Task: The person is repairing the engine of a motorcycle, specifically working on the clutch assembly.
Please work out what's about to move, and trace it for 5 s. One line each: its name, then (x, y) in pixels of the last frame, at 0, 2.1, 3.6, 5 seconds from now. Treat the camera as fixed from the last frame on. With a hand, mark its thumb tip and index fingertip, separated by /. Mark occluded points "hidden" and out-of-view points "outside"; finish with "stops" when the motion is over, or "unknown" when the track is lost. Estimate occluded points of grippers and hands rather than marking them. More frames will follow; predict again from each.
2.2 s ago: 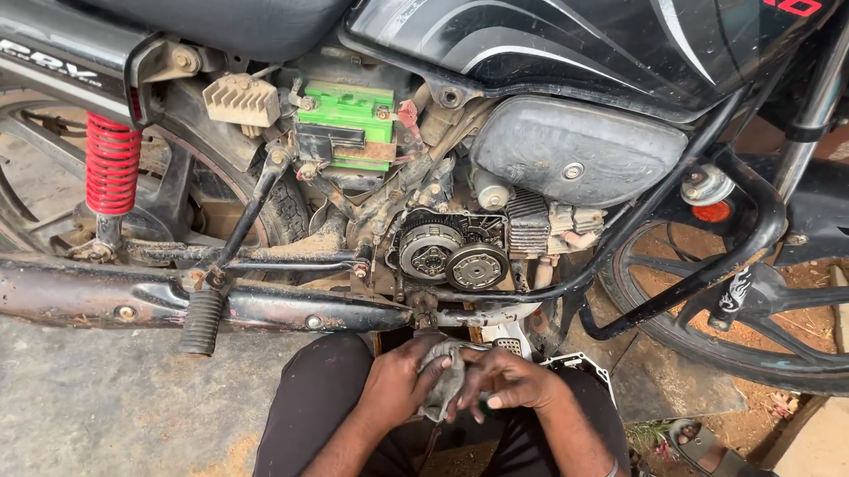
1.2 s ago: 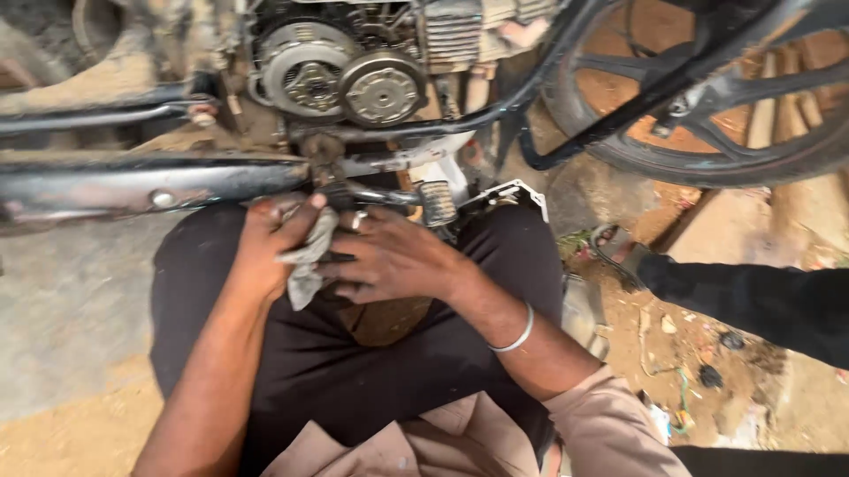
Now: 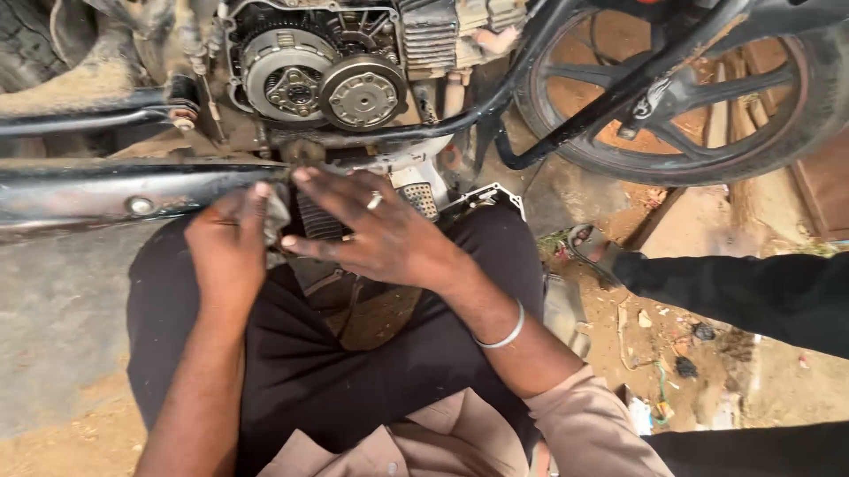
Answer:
grey cloth rag: (272, 219) hidden (486, 260) (435, 240)
left hand: (260, 193)/(268, 215) (348, 237)/(346, 228) (335, 295)/(339, 251) (461, 309)/(441, 262)
right hand: (344, 245)/(322, 240) (637, 315)/outside (523, 233)/(491, 243) (462, 210)/(441, 245)

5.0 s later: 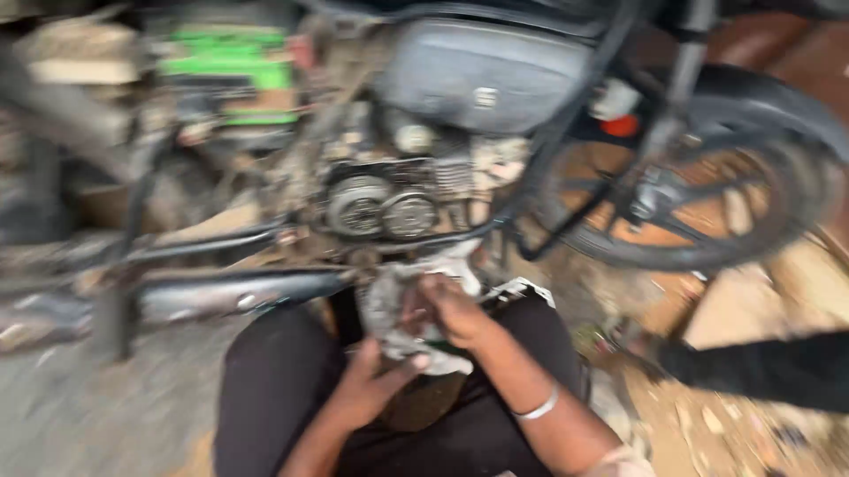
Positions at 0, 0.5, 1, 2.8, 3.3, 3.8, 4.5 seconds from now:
green-handled screwdriver: (384, 350) (384, 350) (384, 350) (384, 350) (384, 350) (384, 350) (377, 334)
left hand: (423, 369)/(408, 331) (392, 302)/(392, 305) unknown

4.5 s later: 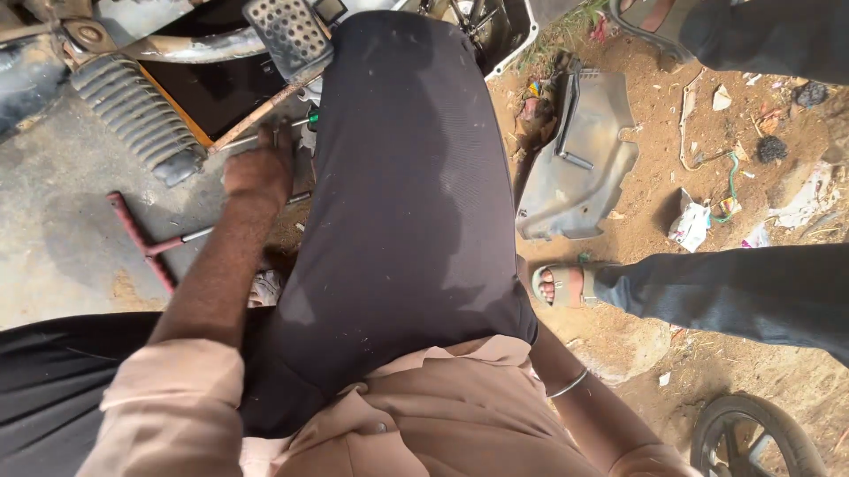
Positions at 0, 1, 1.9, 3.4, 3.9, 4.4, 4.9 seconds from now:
green-handled screwdriver: (276, 130) (200, 284) (124, 217) outside outside outside outside
red-handled pliers: hidden (183, 251) outside hidden hidden hidden outside
small metal-frame stool: hidden hidden (299, 278) outside (416, 400) hidden (14, 392)
left hand: (276, 169)/(286, 122) (175, 293)/(152, 277) (108, 238)/(111, 253) outside unknown
right hand: (537, 193)/(530, 200) (547, 175)/(602, 66) (384, 270)/(376, 269) outside (490, 403)/(498, 317) outside/(346, 449) (193, 460)/(229, 429)

